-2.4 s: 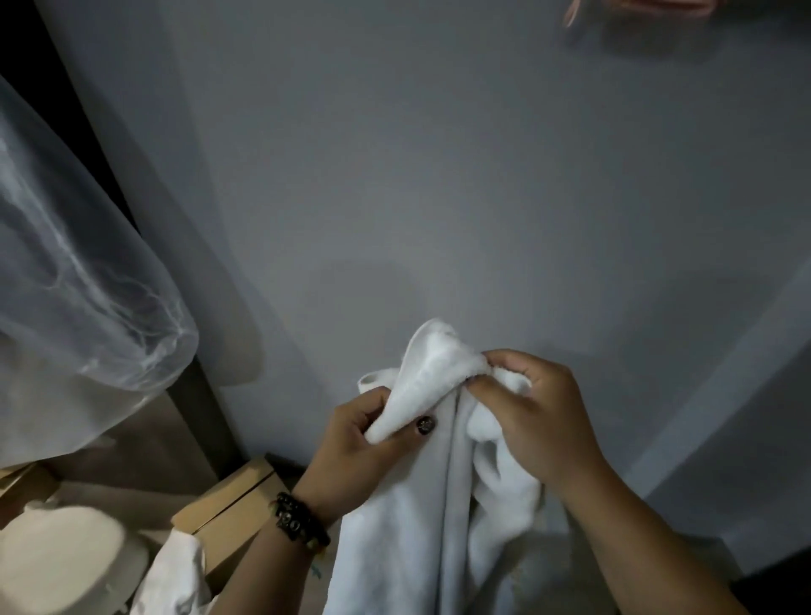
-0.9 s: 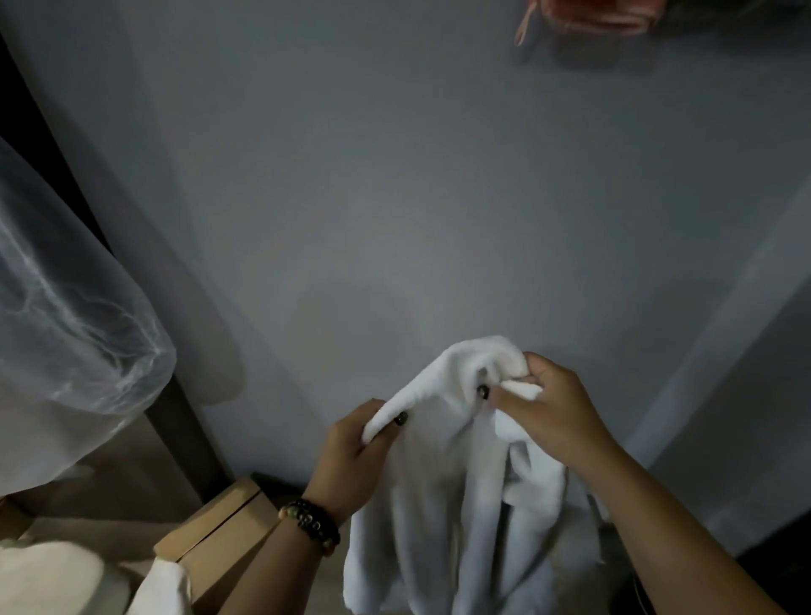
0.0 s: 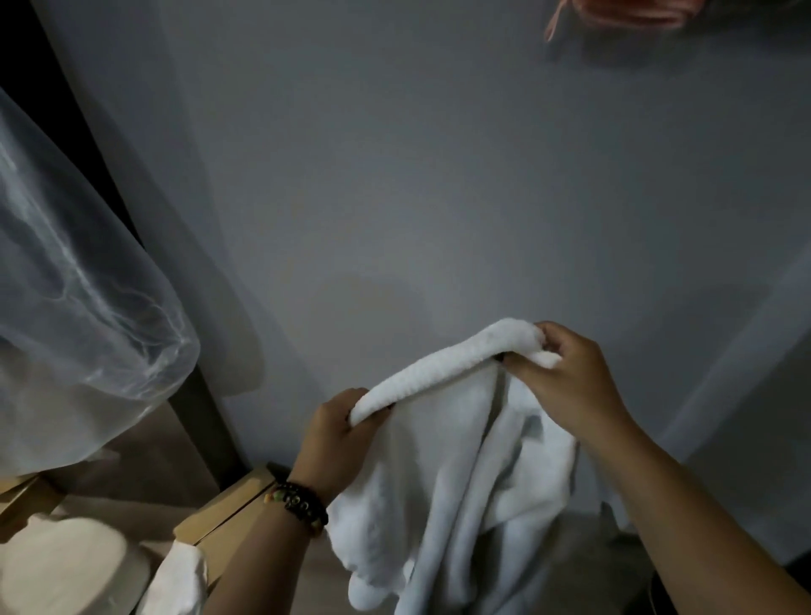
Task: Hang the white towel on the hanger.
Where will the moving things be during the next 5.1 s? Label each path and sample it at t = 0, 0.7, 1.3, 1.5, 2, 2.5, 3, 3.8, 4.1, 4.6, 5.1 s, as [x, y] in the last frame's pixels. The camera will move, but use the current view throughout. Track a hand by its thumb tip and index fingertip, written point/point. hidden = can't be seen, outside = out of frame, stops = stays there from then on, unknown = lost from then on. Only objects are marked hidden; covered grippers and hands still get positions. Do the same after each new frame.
white towel: [454, 469] [455, 475] [458, 453] [467, 476] [405, 503] [444, 501] [501, 514] [448, 528] [452, 537] [487, 537] [474, 532]
left hand: [388, 402]/[384, 415] [379, 429]/[359, 447] [348, 383]/[378, 388] [403, 368]/[408, 400] [414, 377]/[414, 404] [415, 382]/[432, 394] [463, 395]/[492, 395] [463, 421]/[461, 410] [448, 425]/[468, 420] [469, 416]/[462, 399] [466, 413]/[466, 388]
right hand: [502, 353]/[511, 344] [505, 369]/[508, 375] [529, 368]/[541, 351] [515, 379]/[505, 372] [463, 418]/[454, 422] [459, 370]/[451, 378] [484, 392]/[499, 391] [459, 401]/[469, 397] [468, 409]/[475, 404] [493, 411]/[509, 415] [471, 411]/[493, 410]

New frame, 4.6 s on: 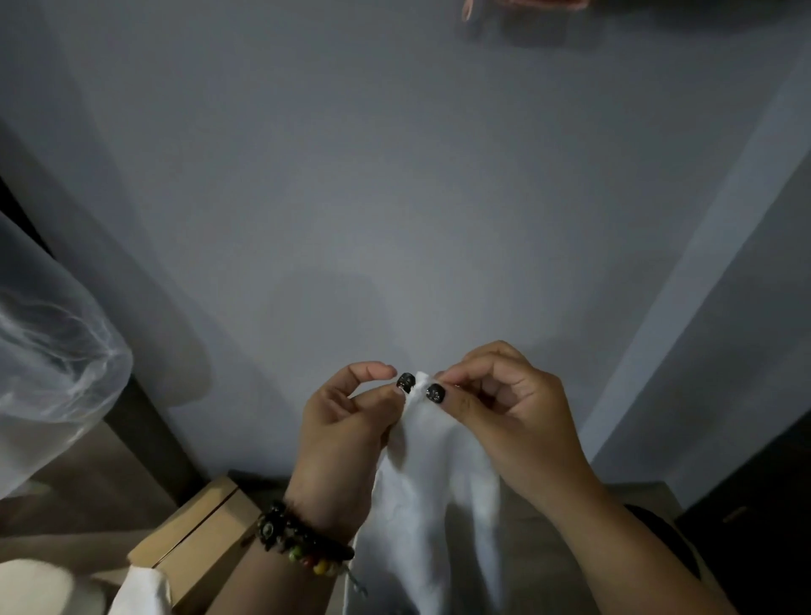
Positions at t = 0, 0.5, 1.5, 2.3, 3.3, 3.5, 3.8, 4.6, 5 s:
white towel: [424, 507] [414, 504] [342, 472] [394, 462] [331, 440] [343, 445] [355, 447] [393, 412] [383, 438]
left hand: [406, 395]/[397, 379] [402, 392]/[401, 368] [226, 359]/[219, 348] [362, 249]/[348, 273] [187, 237]/[182, 266] [200, 294]/[191, 312] [235, 362]/[213, 361] [222, 248]/[218, 274] [369, 238]/[352, 251]
right hand: [422, 386]/[438, 388] [403, 389]/[428, 387] [363, 391]/[409, 383] [444, 404]/[453, 385] [398, 367]/[423, 384] [402, 343]/[409, 350] [407, 320]/[416, 318] [455, 277]/[450, 285] [422, 282]/[437, 275]

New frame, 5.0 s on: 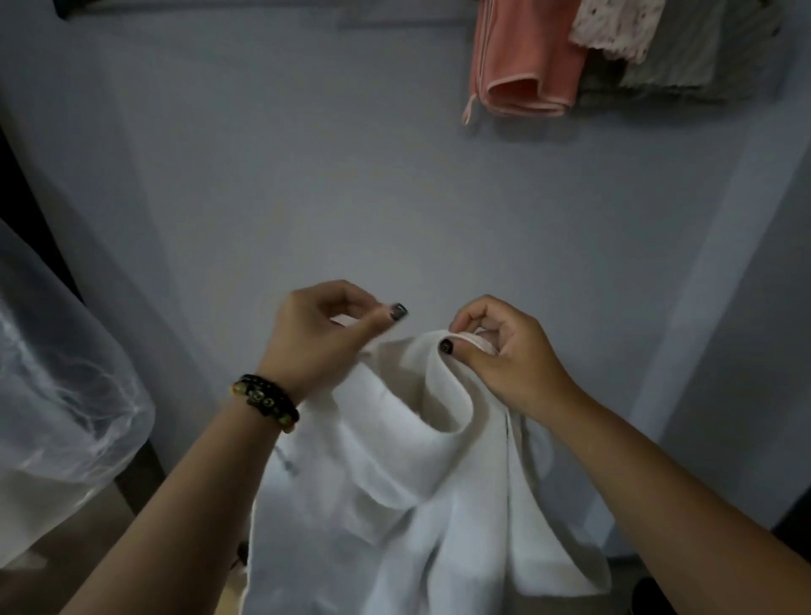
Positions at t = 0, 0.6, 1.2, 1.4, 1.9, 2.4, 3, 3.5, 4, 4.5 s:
white towel: [412, 482] [468, 510] [408, 481] [375, 461] [346, 468] [348, 499] [383, 470] [395, 481] [420, 530] [416, 558]
left hand: [400, 306]/[383, 316] [444, 366]/[449, 391] [373, 340]/[380, 345] [339, 323]/[343, 325] [321, 324]/[329, 330] [275, 378]/[272, 379] [275, 391]/[268, 396] [301, 389]/[297, 396] [301, 433]/[285, 460] [331, 510]/[303, 527]
right hand: [441, 341]/[454, 335] [480, 387]/[505, 377] [516, 465]/[516, 474] [513, 481]/[516, 496] [428, 502]/[451, 476] [512, 446]/[511, 441] [499, 387]/[494, 391] [523, 372]/[546, 377] [542, 409]/[550, 407] [530, 459]/[517, 456]

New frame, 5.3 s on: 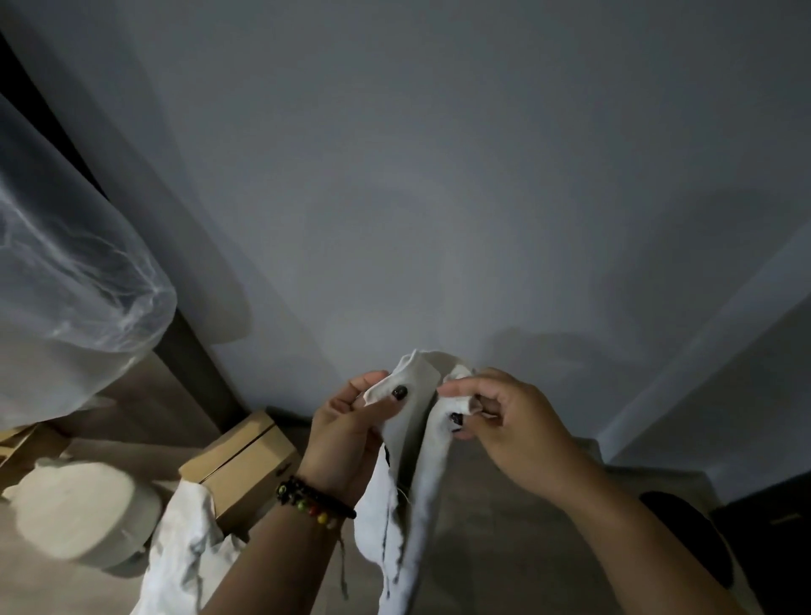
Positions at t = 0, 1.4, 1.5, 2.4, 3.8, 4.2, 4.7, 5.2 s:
white towel: [408, 476] [432, 493] [434, 500] [430, 503] [427, 389] [449, 409] [490, 467] [473, 418]
left hand: [406, 403]/[397, 379] [407, 409]/[418, 331] [408, 419]/[423, 335] [428, 392]/[441, 375] [358, 247]/[375, 233] [324, 283]/[360, 278] [366, 362]/[390, 352] [383, 321]/[386, 308]
right hand: [463, 411]/[436, 390] [443, 385]/[438, 365] [443, 386]/[435, 351] [451, 395]/[455, 392] [492, 421]/[502, 413] [553, 359]/[582, 346] [568, 344]/[599, 324] [597, 335]/[623, 328]

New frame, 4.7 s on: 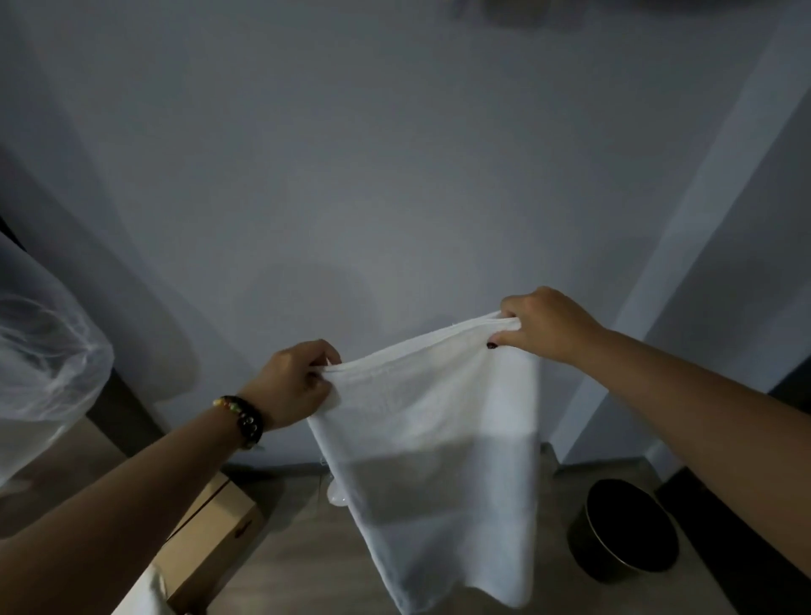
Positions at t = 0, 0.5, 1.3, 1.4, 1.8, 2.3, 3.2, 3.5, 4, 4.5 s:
white towel: [437, 457] [418, 417] [426, 399] [418, 400] [403, 363] [351, 346] [448, 374] [464, 373] [441, 347] [375, 322]
left hand: [317, 380]/[338, 368] [328, 339]/[331, 330] [336, 251]/[341, 257] [319, 251]/[322, 262] [230, 257]/[242, 283] [176, 208]/[171, 216] [444, 231]/[423, 259] [518, 193]/[474, 213] [478, 168]/[435, 191] [344, 240]/[317, 245]
right hand: [488, 341]/[510, 322] [511, 331]/[529, 322] [537, 309]/[532, 318] [537, 301]/[530, 318] [486, 235]/[512, 274] [425, 195]/[457, 234] [463, 260]/[475, 280] [496, 369]/[502, 358] [451, 281]/[466, 256] [403, 181]/[425, 200]

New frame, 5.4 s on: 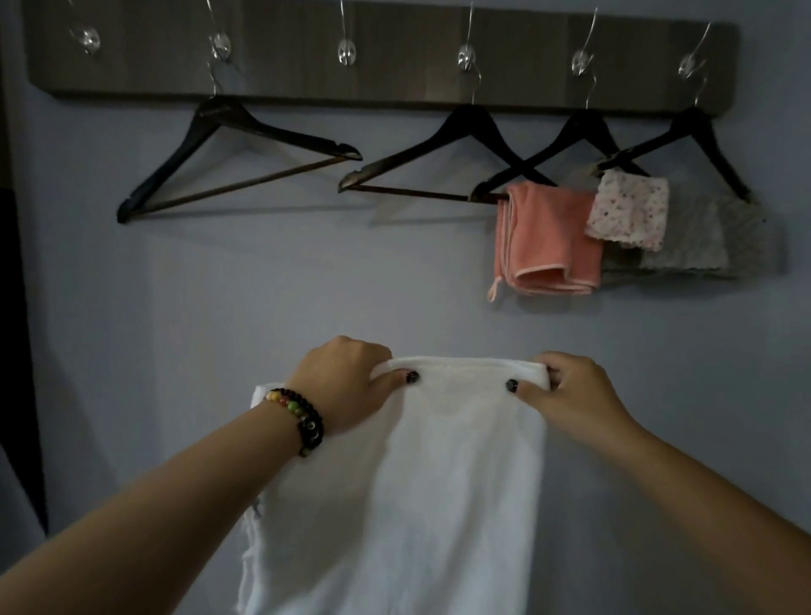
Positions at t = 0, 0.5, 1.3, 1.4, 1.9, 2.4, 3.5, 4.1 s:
white towel: [399, 495] [390, 322] [426, 314] [422, 319] [391, 389] outside outside outside
dark wooden hanger: [459, 158] [466, 155] [443, 125] [447, 119] [402, 158] [386, 366] outside outside
left hand: [414, 365]/[375, 380] [423, 233]/[389, 245] [436, 240]/[396, 255] [431, 245]/[392, 261] [402, 294]/[352, 315] [387, 431]/[336, 476] outside outside
right hand: [510, 384]/[526, 386] [497, 161]/[501, 148] [493, 130]/[498, 130] [489, 126]/[494, 130] [457, 181]/[466, 169] [494, 444]/[510, 425] outside outside

